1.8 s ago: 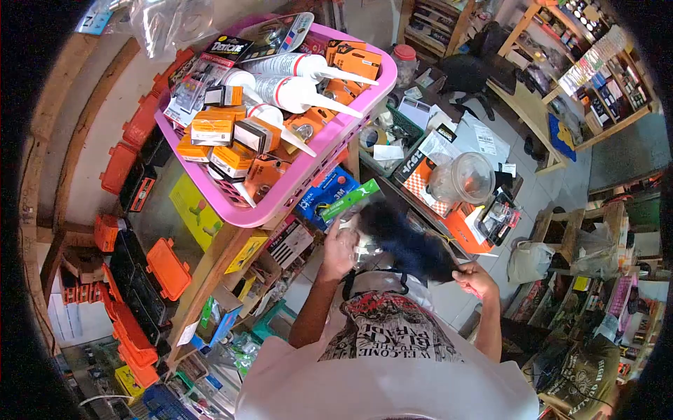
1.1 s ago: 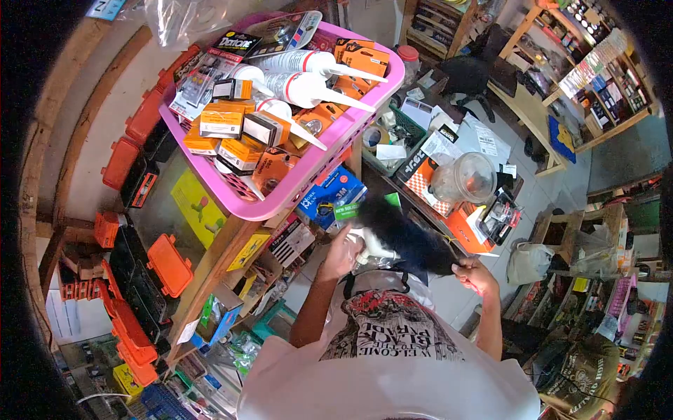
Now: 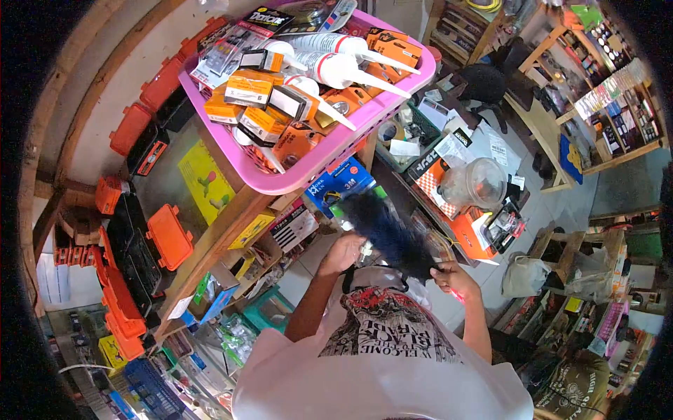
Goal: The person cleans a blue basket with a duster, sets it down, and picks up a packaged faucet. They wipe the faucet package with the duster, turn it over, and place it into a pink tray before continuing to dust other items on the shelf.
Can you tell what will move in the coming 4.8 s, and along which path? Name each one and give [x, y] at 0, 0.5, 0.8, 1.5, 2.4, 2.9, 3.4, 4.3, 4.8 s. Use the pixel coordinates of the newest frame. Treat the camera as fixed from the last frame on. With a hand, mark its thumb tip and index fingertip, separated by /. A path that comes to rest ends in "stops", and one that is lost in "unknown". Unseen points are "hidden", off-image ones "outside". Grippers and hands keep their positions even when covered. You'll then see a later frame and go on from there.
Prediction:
black feather duster with pink handle: [393, 237] [374, 246] [380, 238] [370, 247] [382, 243] [395, 244] [400, 238] [427, 221] [412, 233]
white faucet in clear bag with green header: [360, 223] [374, 214] [349, 236] [334, 223] [337, 218] [353, 217] [349, 218] [360, 221] [364, 238]
left hand: [355, 239]/[361, 237] [348, 241]/[353, 243] [328, 230]/[351, 224] [300, 233]/[329, 212] [315, 219]/[337, 213] [323, 217]/[351, 211] [321, 217]/[349, 212] [333, 210]/[358, 211] [328, 209]/[368, 221]
right hand: [432, 270]/[443, 276] [422, 268]/[435, 273] [422, 268]/[433, 274] [419, 271]/[429, 276] [419, 280]/[427, 288] [426, 283]/[433, 293] [431, 279]/[438, 289] [449, 267]/[457, 278] [450, 267]/[462, 276]

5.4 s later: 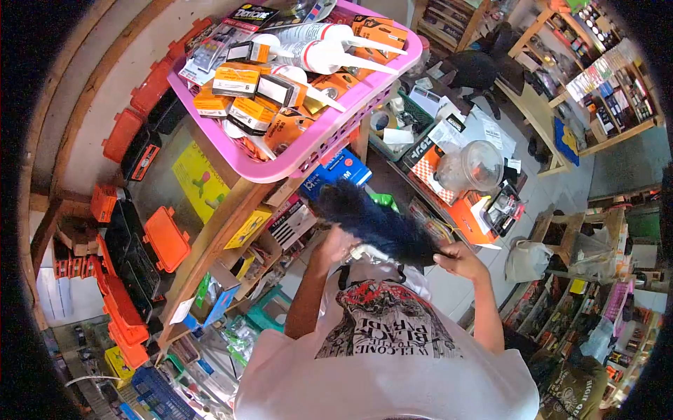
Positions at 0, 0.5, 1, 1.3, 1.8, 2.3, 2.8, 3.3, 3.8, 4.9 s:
black feather duster with pink handle: [383, 228] [382, 232] [415, 213] [397, 229] [384, 236] [380, 252] [384, 237] [403, 193] [384, 220] [368, 260]
white faucet in clear bag with green header: [368, 237] [370, 264] [368, 237] [338, 241] [336, 251] [338, 254] [334, 247] [356, 221] [348, 221] [351, 220]
left hand: [345, 212]/[365, 214] [363, 251]/[368, 255] [348, 244]/[357, 242] [321, 230]/[340, 221] [320, 233]/[335, 224] [321, 233]/[337, 222] [315, 231]/[337, 222] [346, 215]/[361, 211] [331, 216]/[341, 208] [304, 230]/[330, 219]
right hand: [434, 259]/[445, 266] [432, 251]/[444, 254] [447, 239]/[455, 249] [449, 259]/[462, 268] [442, 260]/[456, 267] [440, 260]/[456, 267] [440, 255]/[455, 263] [428, 236]/[430, 243] [416, 256]/[425, 268] [424, 268]/[438, 270]

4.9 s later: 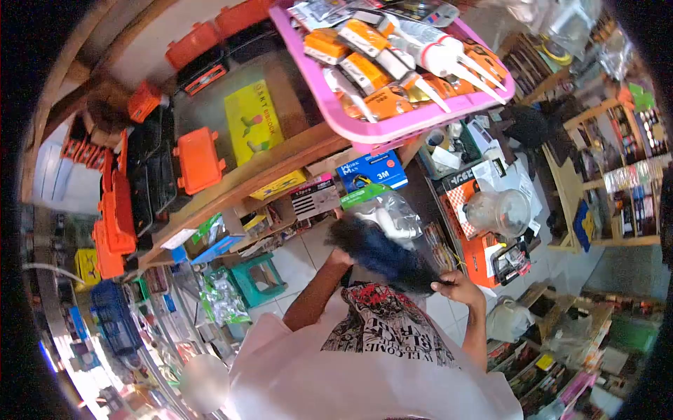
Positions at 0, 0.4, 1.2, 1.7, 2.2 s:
black feather duster with pink handle: [387, 257] [319, 226] [281, 122] [283, 116] [283, 116]
white faucet in clear bag with green header: [385, 215] [362, 221] [304, 238] [272, 230] [208, 252]
left hand: [336, 208]/[367, 206] [316, 224]/[343, 225] [294, 260]/[299, 247] [263, 259]/[265, 238] [207, 267]/[205, 259]
right hand: [433, 285]/[444, 291] [390, 264]/[391, 263] [309, 164]/[318, 130] [350, 191]/[348, 161] [407, 225]/[400, 218]

